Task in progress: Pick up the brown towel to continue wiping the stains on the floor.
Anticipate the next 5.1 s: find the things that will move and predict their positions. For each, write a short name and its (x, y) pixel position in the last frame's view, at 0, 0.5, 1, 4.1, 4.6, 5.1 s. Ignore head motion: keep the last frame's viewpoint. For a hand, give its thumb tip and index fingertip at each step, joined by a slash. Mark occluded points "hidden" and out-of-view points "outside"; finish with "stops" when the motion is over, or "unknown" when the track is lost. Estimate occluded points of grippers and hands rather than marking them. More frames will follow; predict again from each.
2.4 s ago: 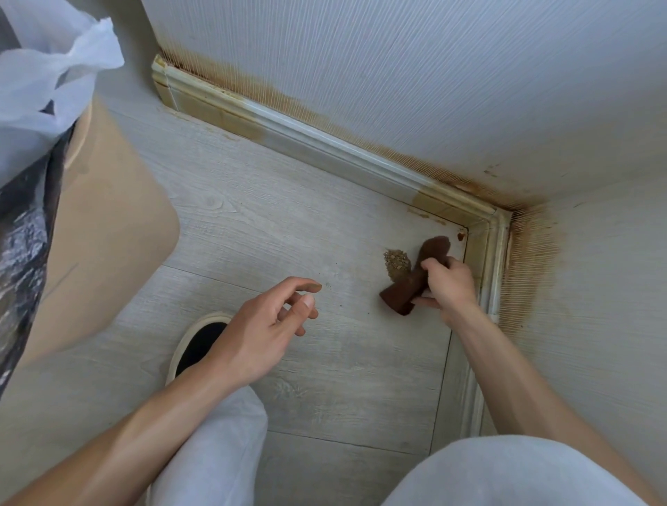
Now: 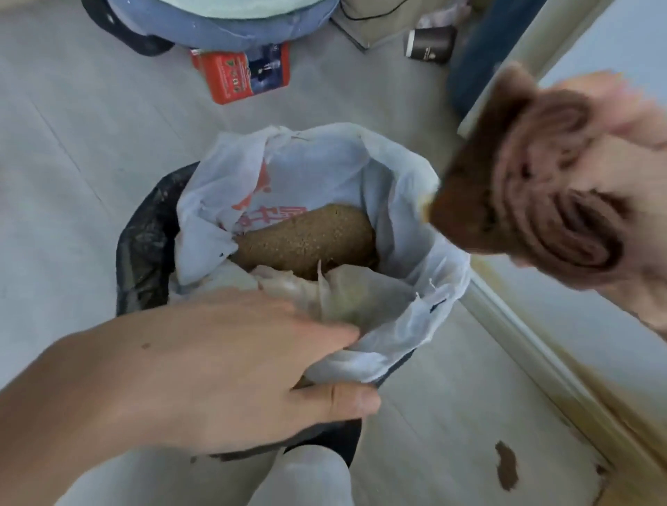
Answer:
brown towel: hidden (358, 194) (369, 222) hidden hidden (620, 486)

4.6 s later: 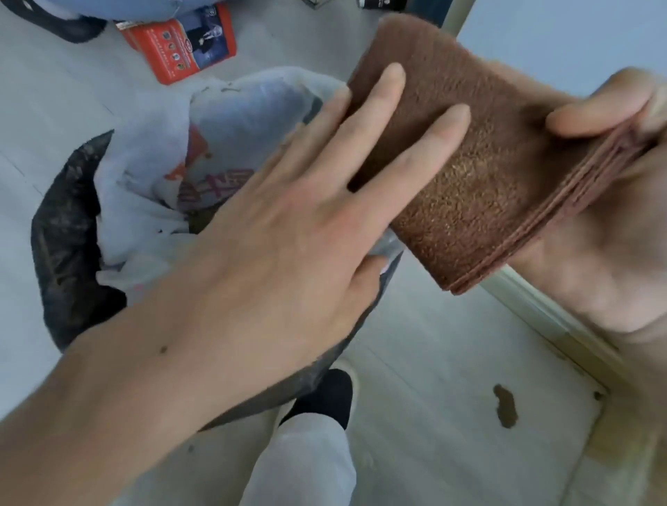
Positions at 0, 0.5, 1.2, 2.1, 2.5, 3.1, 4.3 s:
brown towel: hidden (604, 403) (440, 404) (498, 400) (521, 329) (516, 355) (524, 454)

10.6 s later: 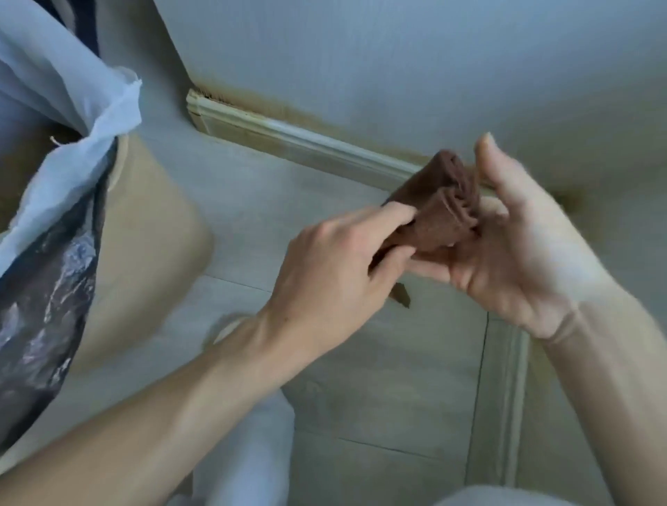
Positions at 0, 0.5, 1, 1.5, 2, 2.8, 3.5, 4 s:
brown towel: (436, 203) (432, 346) (421, 323) (453, 289) (366, 256) (437, 284) (392, 279) (391, 279)
left hand: (409, 245)/(414, 213) (420, 383)/(439, 366) (336, 310)/(355, 299) (313, 306)/(334, 294) (307, 306)/(326, 294) (303, 306)/(321, 295) (301, 311)/(318, 301) (297, 300)/(314, 290)
right hand: (472, 144)/(412, 186) (433, 348)/(418, 346) (430, 306)/(426, 308) (465, 277)/(457, 266) (370, 272)/(356, 259) (454, 270)/(443, 269) (390, 298)/(396, 253) (384, 314)/(377, 268)

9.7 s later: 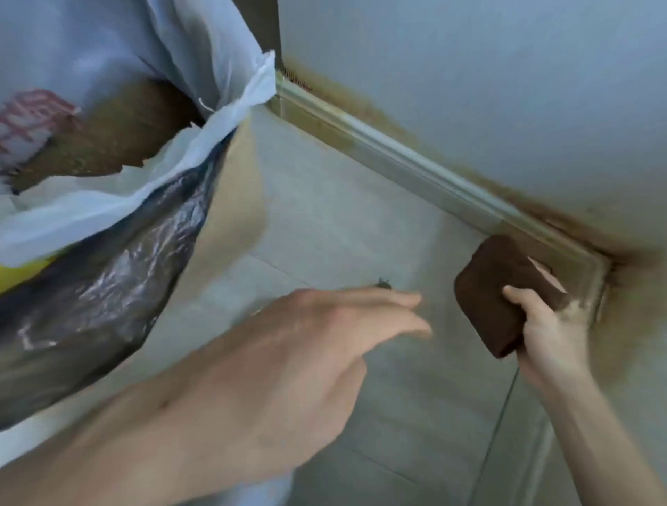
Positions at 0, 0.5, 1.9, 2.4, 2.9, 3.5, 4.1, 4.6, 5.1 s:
brown towel: (502, 292) (380, 249) (346, 264) (405, 289) (431, 251) (527, 347) (406, 289) (488, 277) (400, 289)
left hand: (376, 320)/(444, 291) (294, 342)/(342, 329) (276, 342)/(327, 338) (284, 340)/(336, 334) (286, 341)/(341, 339) (285, 334)/(340, 330) (283, 343)/(337, 341) (280, 337)/(336, 333) (285, 343)/(339, 339)
right hand: (507, 288)/(518, 253) (396, 285)/(368, 258) (360, 307)/(335, 284) (434, 322)/(405, 282) (439, 290)/(419, 258) (520, 363)/(547, 316) (388, 319)/(400, 279) (499, 282)/(493, 257) (389, 330)/(385, 292)

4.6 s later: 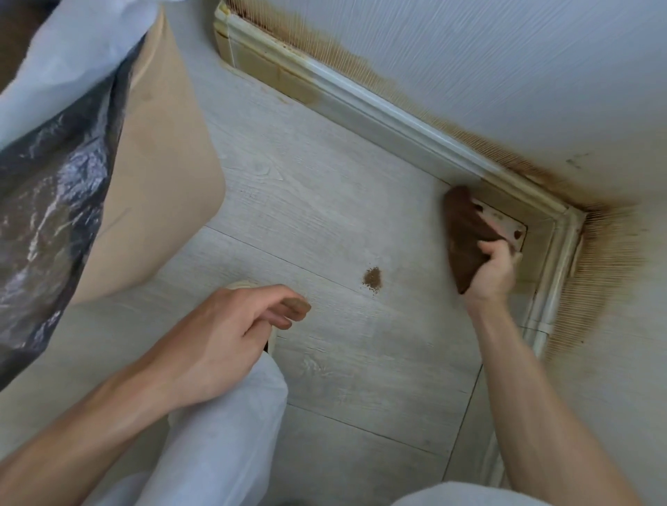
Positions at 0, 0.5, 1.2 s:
brown towel: (468, 238) (379, 256) (371, 256)
left hand: (250, 318)/(311, 309) (256, 324)/(315, 315) (253, 302)/(310, 293)
right hand: (479, 242)/(473, 217) (369, 300)/(363, 260) (380, 279)/(364, 250)

